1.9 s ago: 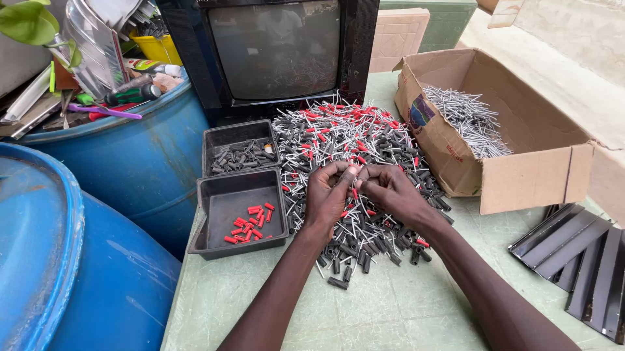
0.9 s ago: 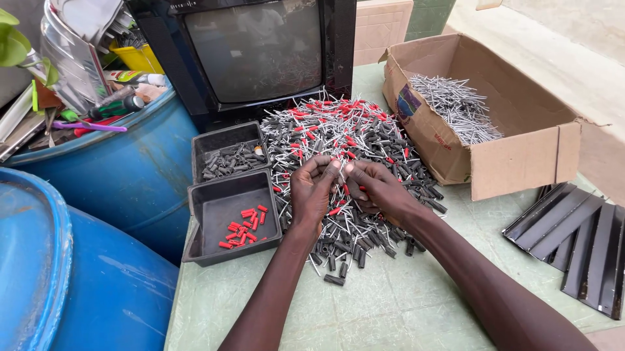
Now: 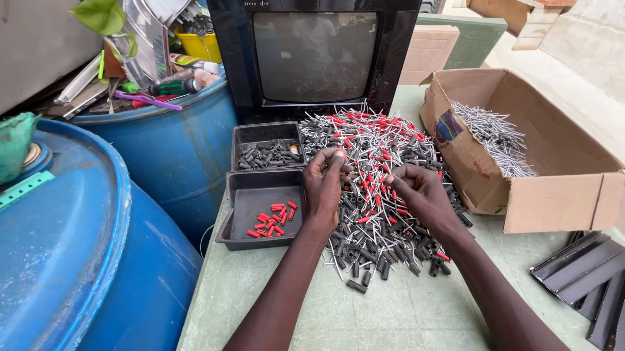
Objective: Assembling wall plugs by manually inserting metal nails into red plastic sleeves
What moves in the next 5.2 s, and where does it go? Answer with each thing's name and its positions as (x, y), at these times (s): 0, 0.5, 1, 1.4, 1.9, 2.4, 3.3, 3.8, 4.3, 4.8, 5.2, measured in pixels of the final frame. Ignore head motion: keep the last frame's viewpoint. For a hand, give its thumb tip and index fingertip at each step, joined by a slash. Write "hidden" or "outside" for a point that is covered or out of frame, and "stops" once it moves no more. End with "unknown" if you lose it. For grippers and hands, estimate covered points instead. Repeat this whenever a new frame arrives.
left hand: (341, 153)/(346, 153) (370, 165)/(375, 155) (312, 162)/(329, 153) (333, 164)/(340, 154) (360, 176)/(367, 172) (382, 210)/(387, 202) (390, 191)/(398, 190) (385, 195)/(386, 205) (377, 207)/(369, 216) (369, 183)/(372, 194) (369, 198)/(376, 177)
right hand: (386, 178)/(385, 184) (373, 157)/(360, 178) (254, 193)/(265, 189) (311, 180)/(304, 171) (373, 190)/(375, 191) (400, 187)/(407, 194) (399, 168)/(398, 169) (379, 180)/(380, 182) (340, 180)/(340, 177) (329, 164)/(319, 149) (404, 212)/(404, 211)

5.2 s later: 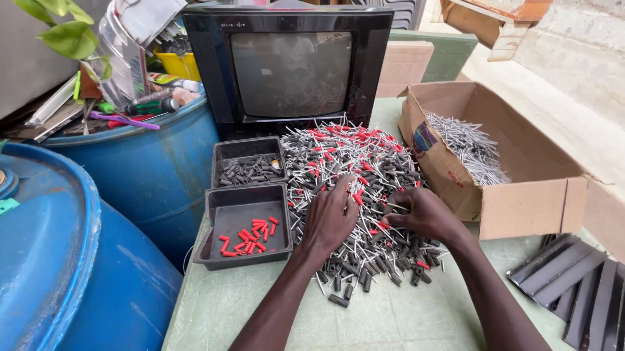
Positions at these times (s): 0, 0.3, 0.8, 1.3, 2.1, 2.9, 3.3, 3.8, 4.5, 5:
bunch of metal nails: hidden hidden hidden hidden (371, 194) (358, 187) (361, 192) (334, 170) (343, 194) (472, 113)
left hand: (350, 205)/(356, 184) (348, 204)/(354, 187) (372, 219)/(377, 214) (372, 224)/(374, 223) (366, 199)/(372, 201) (357, 194)/(362, 196) (360, 191)/(363, 187) (335, 176)/(339, 175) (352, 195)/(356, 198) (454, 115)/(459, 113)
right hand: (386, 218)/(386, 217) (379, 211)/(383, 209) (402, 182)/(400, 186) (404, 171)/(396, 181) (379, 182)/(379, 182) (384, 180)/(380, 181) (367, 195)/(364, 194) (382, 185)/(380, 197) (383, 183)/(382, 182) (392, 180)/(388, 179)

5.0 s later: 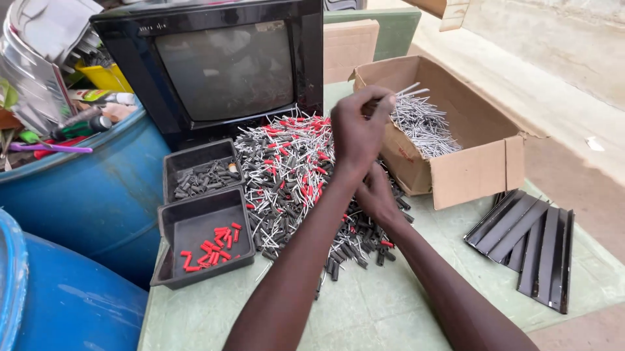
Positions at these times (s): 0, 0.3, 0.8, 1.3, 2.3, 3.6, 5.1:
left hand: (392, 97)/(396, 95) (412, 96)/(409, 77) (317, 179)/(323, 175) (306, 178)/(315, 179) (287, 178)/(298, 175) (324, 192)/(322, 191) (336, 190)/(343, 194)
right hand: (349, 168)/(346, 168) (356, 166)/(350, 164) (316, 184)/(317, 186) (317, 187)/(316, 189) (374, 147)/(371, 151) (349, 163)/(343, 172) (325, 179)/(326, 183)

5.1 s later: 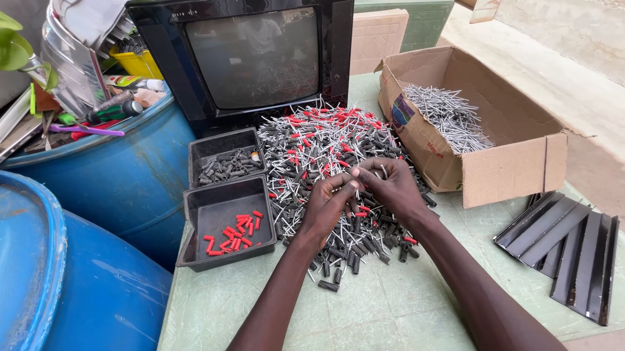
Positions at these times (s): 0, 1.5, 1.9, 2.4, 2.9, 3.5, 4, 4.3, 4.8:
few red plastic sleeves: hidden hidden hidden (388, 188) (390, 188) (383, 193) (393, 190) (388, 190) (373, 194)
few bent metal nails: (379, 173) (382, 171) (390, 167) (386, 178) (387, 180) (379, 185) (389, 193) (382, 189) (370, 194)
left hand: (357, 183)/(364, 187) (355, 188)/(363, 196) (345, 181)/(348, 186) (337, 178)/(343, 176) (346, 183)/(350, 183) (377, 201)/(373, 202) (373, 194)/(367, 205) (369, 198)/(367, 205) (359, 193)/(361, 203)
right hand: (347, 171)/(347, 175) (349, 168)/(349, 175) (362, 166)/(369, 173) (380, 149)/(359, 167) (391, 147)/(368, 165) (389, 153)/(363, 169) (393, 150)/(377, 156) (392, 157)/(373, 154) (364, 184)/(358, 156)

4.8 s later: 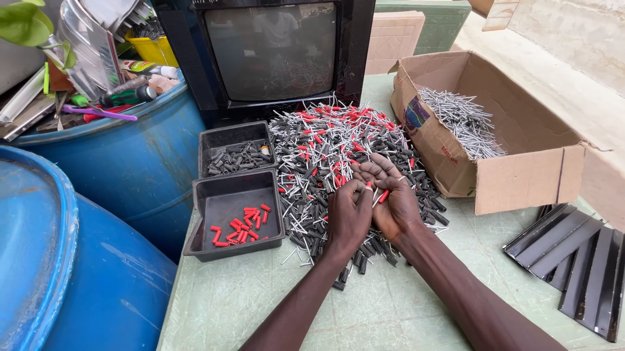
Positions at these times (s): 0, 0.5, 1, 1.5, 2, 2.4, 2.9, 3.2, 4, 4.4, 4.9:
few red plastic sleeves: (382, 195) (379, 190) (379, 197) (371, 186) (284, 160) hidden hidden hidden hidden hidden hidden
few bent metal nails: (379, 195) (381, 198) (382, 197) (384, 196) (391, 192) (500, 123) hidden hidden hidden hidden hidden
left hand: (369, 193)/(370, 203) (370, 196)/(374, 203) (384, 201)/(373, 211) (368, 187)/(370, 191) (282, 155)/(289, 166) (252, 195)/(248, 208) (297, 171)/(302, 155) (340, 176)/(350, 163) (354, 181)/(355, 154) (354, 173)/(363, 172) (358, 177)/(366, 186)
right hand: (373, 185)/(369, 156) (377, 174)/(376, 152) (378, 172)/(363, 162) (372, 186)/(372, 160) (381, 184)/(384, 153) (499, 104)/(520, 70) (402, 155)/(397, 148) (372, 178)/(373, 171) (373, 163)/(371, 166) (355, 176)/(353, 164) (369, 166)/(365, 165)

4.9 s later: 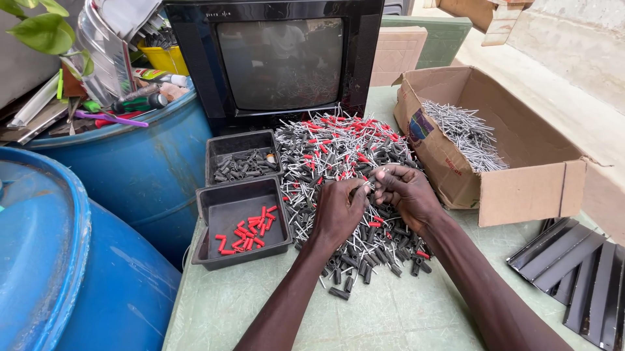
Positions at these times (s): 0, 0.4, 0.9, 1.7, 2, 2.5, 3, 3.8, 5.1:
metal nail with black sleeve: (372, 180) (374, 178) (369, 195) (355, 184) (355, 172) (356, 188) (329, 176) (351, 186) (362, 187)
left hand: (366, 185)/(373, 195) (370, 185)/(376, 189) (371, 188)/(373, 191) (354, 173)/(357, 170) (360, 176)/(361, 174) (356, 177)/(364, 178) (324, 164)/(335, 163) (350, 178)/(357, 182) (366, 183)/(374, 185)
right hand: (377, 175)/(372, 174) (383, 169)/(377, 170) (374, 175)/(371, 173) (354, 195)/(353, 195) (358, 187)/(353, 203) (357, 191)/(363, 216) (362, 193)/(360, 203) (351, 202)/(350, 214) (362, 189)/(348, 202)

